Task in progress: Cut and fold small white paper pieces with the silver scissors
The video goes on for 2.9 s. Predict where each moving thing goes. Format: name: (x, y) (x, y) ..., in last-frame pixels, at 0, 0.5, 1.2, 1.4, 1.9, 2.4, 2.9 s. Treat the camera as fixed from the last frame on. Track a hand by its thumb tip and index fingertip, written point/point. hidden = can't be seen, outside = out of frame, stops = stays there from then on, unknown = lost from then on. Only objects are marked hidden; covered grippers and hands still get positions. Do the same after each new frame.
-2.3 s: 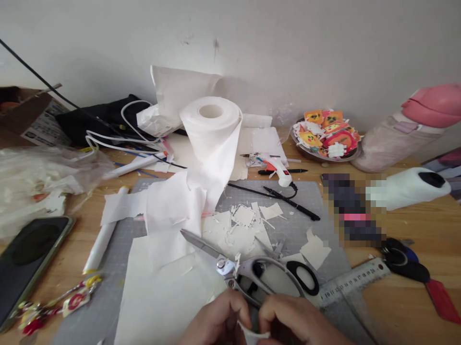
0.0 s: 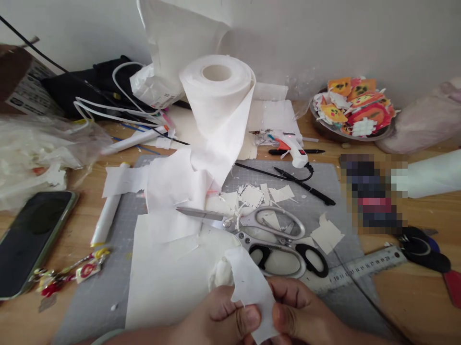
small white paper piece: (252, 290) (255, 287) (260, 286) (260, 287) (257, 288) (252, 295) (243, 301)
left hand: (268, 312)/outside (263, 295)/(266, 322) (266, 302)/(267, 319) (268, 307)/(268, 324) (262, 308)/(256, 333) (270, 307)/(265, 343) (262, 310)/outside
right hand: (279, 314)/(251, 320) (262, 316)/(255, 312) (266, 306)/(254, 311) (271, 305)/(259, 312) (260, 307)/(256, 331) (259, 327)/outside (271, 337)/outside

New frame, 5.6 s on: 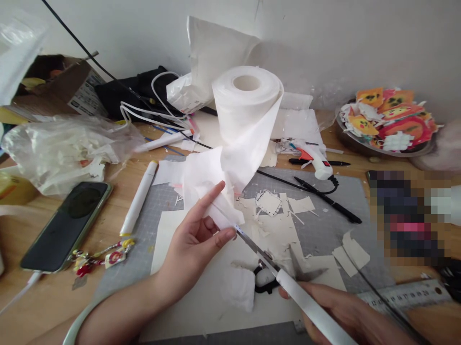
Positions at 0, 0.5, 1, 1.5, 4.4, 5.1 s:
large silver scissors: (282, 278) (296, 255) (304, 240) (306, 232) (307, 228) (307, 228)
jagged white paper piece: (225, 211) (224, 210) (220, 209) (258, 262) outside (271, 314)
left hand: (234, 229)/(218, 185) (235, 229)/(217, 185) (229, 228)/(214, 185) (257, 295)/(261, 233) unknown

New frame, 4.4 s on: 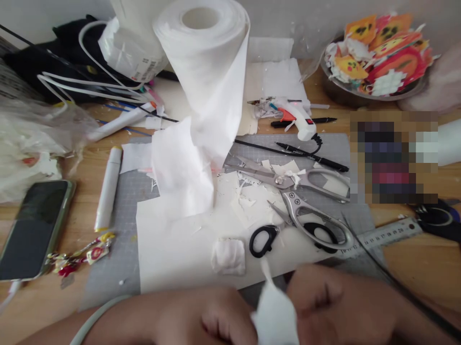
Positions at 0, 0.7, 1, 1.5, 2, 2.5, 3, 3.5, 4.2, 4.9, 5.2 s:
jagged white paper piece: (275, 311) (257, 277) (258, 269) (251, 270) (253, 273) (257, 277) (260, 281) (257, 273) (252, 270) (259, 297) (258, 300)
right hand: (313, 338)/outside (274, 264)/(292, 279) (270, 287)/(266, 280) (259, 296)/(258, 289) (268, 286)/(275, 289) (280, 283)/(279, 284) (296, 295)/(292, 292) (352, 267)/(344, 272) (261, 276)/(264, 272) (259, 290)/(273, 294) (265, 283)/(276, 294)

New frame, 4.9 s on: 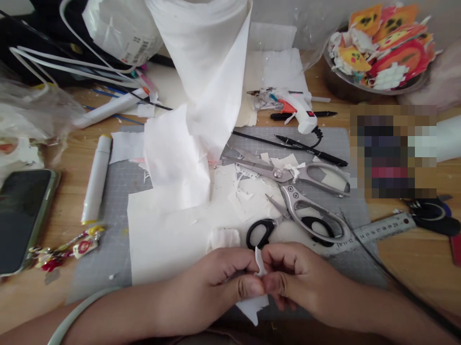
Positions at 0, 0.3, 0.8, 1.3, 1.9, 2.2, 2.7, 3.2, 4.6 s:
jagged white paper piece: (256, 290) (255, 293) (244, 282) (249, 268) (256, 286) (249, 270) (250, 265) (243, 300) (249, 283)
left hand: (273, 286)/(279, 304) (269, 281)/(283, 311) (245, 262)/(237, 284) (247, 252)/(249, 259) (262, 277)/(269, 307) (252, 257)/(247, 288) (252, 251)/(249, 258) (257, 259)/(247, 273) (240, 232)/(240, 251)
right hand: (256, 283)/(270, 288) (264, 276)/(274, 288) (311, 239)/(308, 253) (260, 264)/(265, 265) (255, 272)/(262, 284) (279, 257)/(280, 269) (261, 254)/(264, 256) (252, 275)/(257, 281) (256, 300)/(257, 303)

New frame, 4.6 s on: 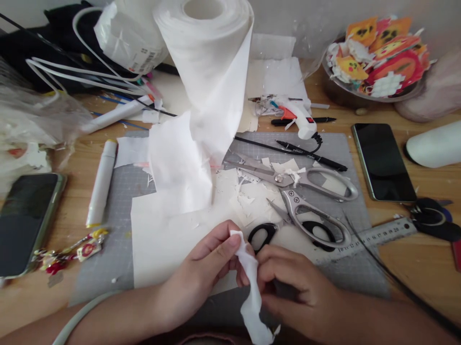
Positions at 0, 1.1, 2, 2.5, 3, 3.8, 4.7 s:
jagged white paper piece: (251, 287) (246, 282) (239, 300) (239, 310) (237, 305) (233, 293) (243, 290)
left hand: (242, 236)/(242, 255) (248, 248)/(245, 271) (250, 253)/(243, 272) (259, 269)/(258, 292) (254, 257)/(246, 273) (246, 248)/(237, 260) (247, 256)/(238, 278)
right hand: (258, 304)/(259, 307) (253, 325)/(252, 321) (260, 278)/(264, 282) (265, 275)/(269, 285) (256, 282)/(256, 275) (273, 261)/(271, 267) (261, 261)/(267, 266)

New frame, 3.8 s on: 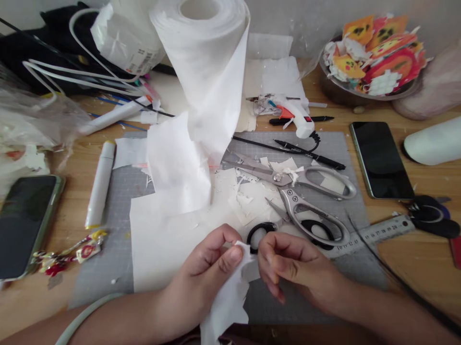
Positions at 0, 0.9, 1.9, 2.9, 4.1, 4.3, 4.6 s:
jagged white paper piece: (232, 292) (242, 289) (247, 302) (247, 294) (247, 304) (245, 286) (245, 261)
left hand: (245, 247)/(236, 259) (246, 255)/(237, 277) (254, 264)/(250, 288) (259, 259)/(254, 276) (251, 262)/(246, 285) (237, 246)/(238, 272) (237, 238)/(235, 254)
right hand: (272, 259)/(270, 266) (260, 260)/(266, 264) (263, 271)/(265, 272) (253, 273)/(254, 274) (260, 277)/(267, 283) (265, 274)/(269, 278) (261, 261)/(265, 268)

